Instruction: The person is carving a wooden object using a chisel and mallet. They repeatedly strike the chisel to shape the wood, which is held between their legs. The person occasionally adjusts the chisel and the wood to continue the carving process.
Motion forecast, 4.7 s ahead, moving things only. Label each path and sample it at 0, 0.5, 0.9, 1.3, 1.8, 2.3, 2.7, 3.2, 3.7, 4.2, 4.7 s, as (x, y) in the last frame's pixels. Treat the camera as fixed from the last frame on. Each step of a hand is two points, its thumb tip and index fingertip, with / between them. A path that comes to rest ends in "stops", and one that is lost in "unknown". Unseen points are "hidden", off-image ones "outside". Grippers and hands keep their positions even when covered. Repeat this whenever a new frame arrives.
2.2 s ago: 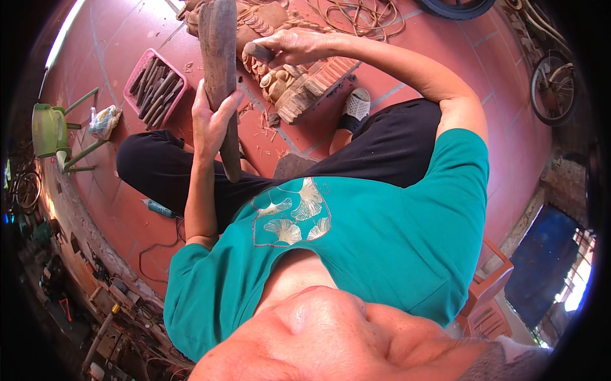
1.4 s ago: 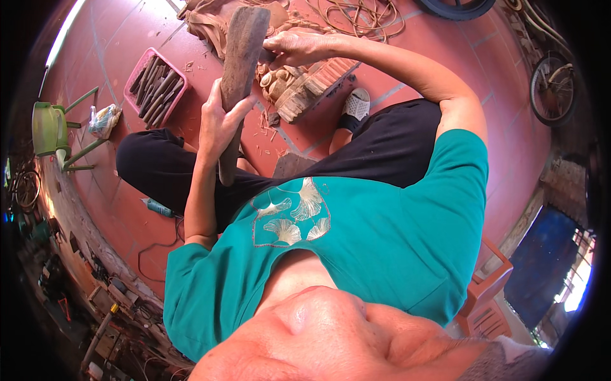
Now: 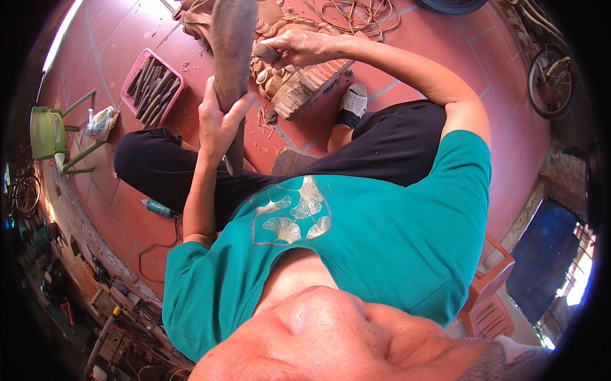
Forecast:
long wooden mallet: (232, 76) (243, 83) (239, 79) (248, 81) (235, 78) (233, 76) (233, 74) (238, 67) (236, 52) (238, 61) (228, 56)
dark-handled chisel: (272, 55) (276, 56) (280, 58) (283, 59) (294, 44) (304, 29) (296, 32) (294, 36) (295, 34) (301, 30) (288, 35)
left hand: (251, 94)/(236, 82) (259, 95)/(241, 79) (255, 95)/(239, 80) (266, 100)/(243, 77) (253, 91)/(236, 77) (251, 87)/(239, 76) (251, 85)/(239, 75) (258, 76)/(236, 46) (259, 49)/(239, 25) (254, 62)/(243, 44) (247, 56)/(236, 33)
right hand: (275, 70)/(257, 58) (278, 68)/(268, 60) (282, 70)/(269, 62) (283, 73)/(276, 65) (292, 56)/(286, 49) (292, 35)/(298, 22) (285, 42)/(289, 27) (283, 45)/(282, 28) (285, 46)/(286, 31) (291, 36)/(293, 24) (283, 49)/(278, 30)

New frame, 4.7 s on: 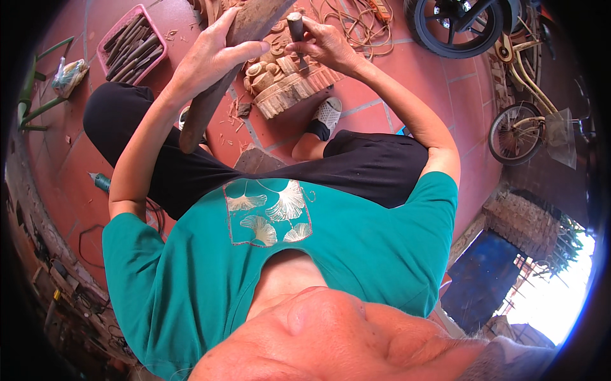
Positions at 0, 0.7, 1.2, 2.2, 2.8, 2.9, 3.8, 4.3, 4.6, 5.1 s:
long wooden mallet: (241, 40) (235, 38) (231, 40) (245, 49) (250, 33) (252, 32) (238, 35) (247, 34) (253, 32) (268, 30)
dark-handled chisel: (298, 36) (285, 43) (282, 42) (309, 35) (305, 33) (306, 34) (327, 22) (326, 23) (323, 27) (315, 29)
left hand: (264, 47)/(254, 18) (260, 42)/(252, 18) (256, 51)/(243, 25) (265, 58)/(252, 38) (277, 41)/(261, 21) (277, 46)/(260, 25) (257, 42)/(248, 23) (264, 45)/(255, 24) (273, 41)/(263, 21) (287, 39)/(275, 19)
right hand: (288, 48)/(289, 28) (279, 62)/(279, 37) (277, 60)/(281, 40) (298, 39)/(302, 30) (296, 40)/(300, 31) (296, 40)/(301, 30) (317, 19)/(321, 14) (313, 30)/(319, 18) (309, 35)/(314, 18) (307, 38)/(308, 21)

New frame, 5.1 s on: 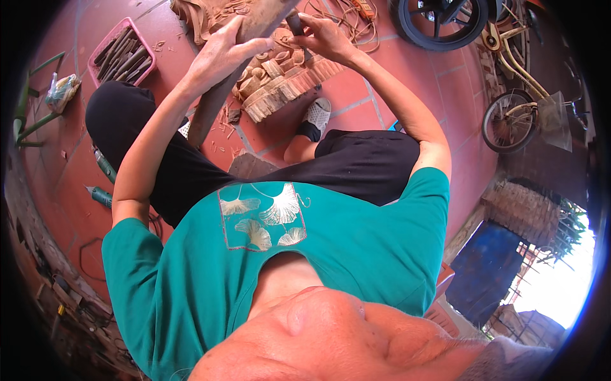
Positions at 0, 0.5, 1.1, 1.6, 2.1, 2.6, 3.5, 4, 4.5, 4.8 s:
long wooden mallet: (250, 34) (251, 35) (260, 31) (256, 22) (261, 21) (266, 23) (273, 31) (277, 29) (278, 27) (274, 20)
dark-handled chisel: (298, 30) (314, 25) (313, 28) (309, 28) (318, 26) (316, 27) (326, 26) (327, 28) (333, 25) (333, 25)
left hand: (269, 42)/(257, 23) (267, 45)/(255, 32) (278, 40)/(263, 28) (274, 31)/(264, 14) (282, 27)/(273, 6) (292, 31)/(273, 19) (293, 39)/(270, 29) (297, 37)/(273, 27) (296, 38)/(271, 29) (294, 28)/(276, 17)
right hand: (290, 40)/(291, 24) (302, 30)/(307, 19) (302, 33)/(308, 22) (299, 34)/(306, 24) (307, 31)/(314, 21) (305, 32)/(312, 25) (316, 27)/(320, 23) (315, 28)/(320, 24) (325, 24)/(328, 20) (325, 25)/(329, 21)

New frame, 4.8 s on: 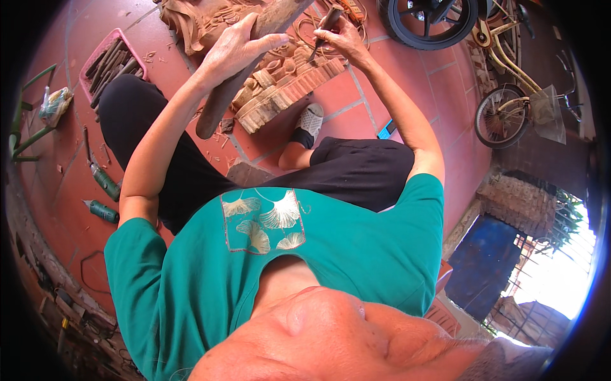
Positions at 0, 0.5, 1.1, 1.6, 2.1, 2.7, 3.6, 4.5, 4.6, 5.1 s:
long wooden mallet: (264, 30) (273, 25) (274, 22) (274, 30) (281, 31) (290, 33) (293, 33) (291, 30) (292, 31) (289, 39)
dark-handled chisel: (324, 31) (322, 32) (312, 32) (336, 29) (334, 34) (325, 37) (338, 34) (334, 34) stops
left hand: (285, 39)/(266, 27) (297, 31)/(281, 19) (297, 30)/(275, 18) (294, 38)/(272, 33) (302, 40)/(282, 30) (309, 45)/(282, 34) (312, 42)/(287, 34) (307, 39)/(289, 30) (306, 40)/(287, 31) (309, 49)/(282, 39)
right hand: (315, 32)/(320, 27) (312, 35)/(316, 29) (304, 36)/(306, 26) (328, 28)/(332, 24) (324, 37)/(327, 29) (313, 40)/(321, 31) (327, 34)/(334, 29) (323, 38)/(330, 32) stops

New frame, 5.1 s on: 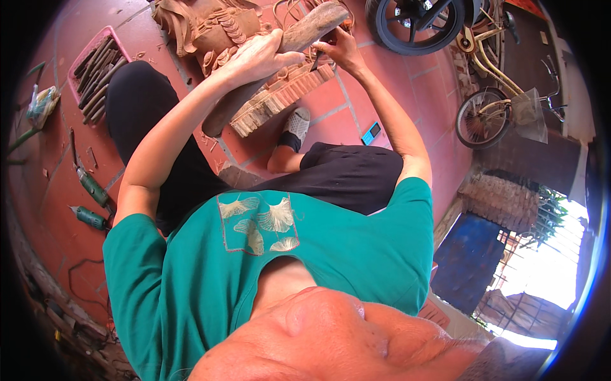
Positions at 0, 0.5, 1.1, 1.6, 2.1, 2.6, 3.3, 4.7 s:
long wooden mallet: (284, 45) (279, 37) (291, 41) (289, 36) (288, 33) (278, 40) (272, 37) (274, 45)
dark-handled chisel: (323, 44) (323, 41) (330, 43) (325, 43) (320, 42) (320, 44) (305, 50) (312, 46)
left hand: (304, 55)/(276, 44) (299, 46)/(271, 35) (308, 53)/(285, 37) (309, 48)/(288, 28) (308, 44)/(289, 27) (299, 51)/(269, 41) (293, 45)/(269, 40) (294, 54)/(263, 45)
right hand: (313, 42)/(321, 34) (313, 44)/(320, 38) (319, 47)/(325, 41) (313, 49)/(318, 42) (308, 49)/(313, 43) (307, 51)/(314, 45) (293, 58)/(302, 43) (300, 48)/(309, 41)

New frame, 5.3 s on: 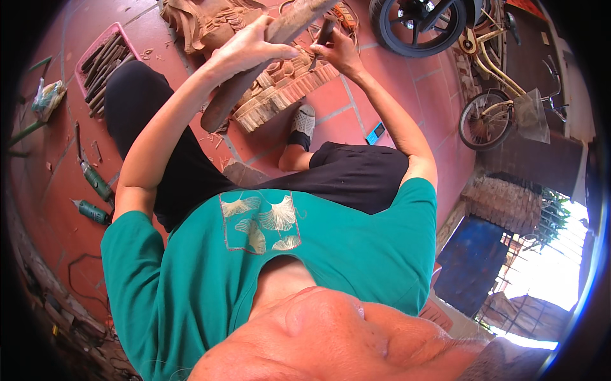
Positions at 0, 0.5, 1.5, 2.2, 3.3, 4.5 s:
long wooden mallet: (272, 40) (267, 65) (276, 12) (265, 10) (263, 20) (261, 67)
dark-handled chisel: (322, 40) (325, 41) (322, 38) (324, 43) (320, 47) (302, 50)
left hand: (295, 47)/(277, 33) (285, 62)/(278, 58) (301, 31)/(290, 1) (291, 25)/outside (289, 36)/(285, 10) (279, 83)/(260, 51)
right hand: (311, 46)/(319, 39) (313, 45)/(319, 40) (307, 46)/(315, 40) (314, 50)/(319, 45) (307, 55)/(315, 48) (290, 60)/(299, 45)

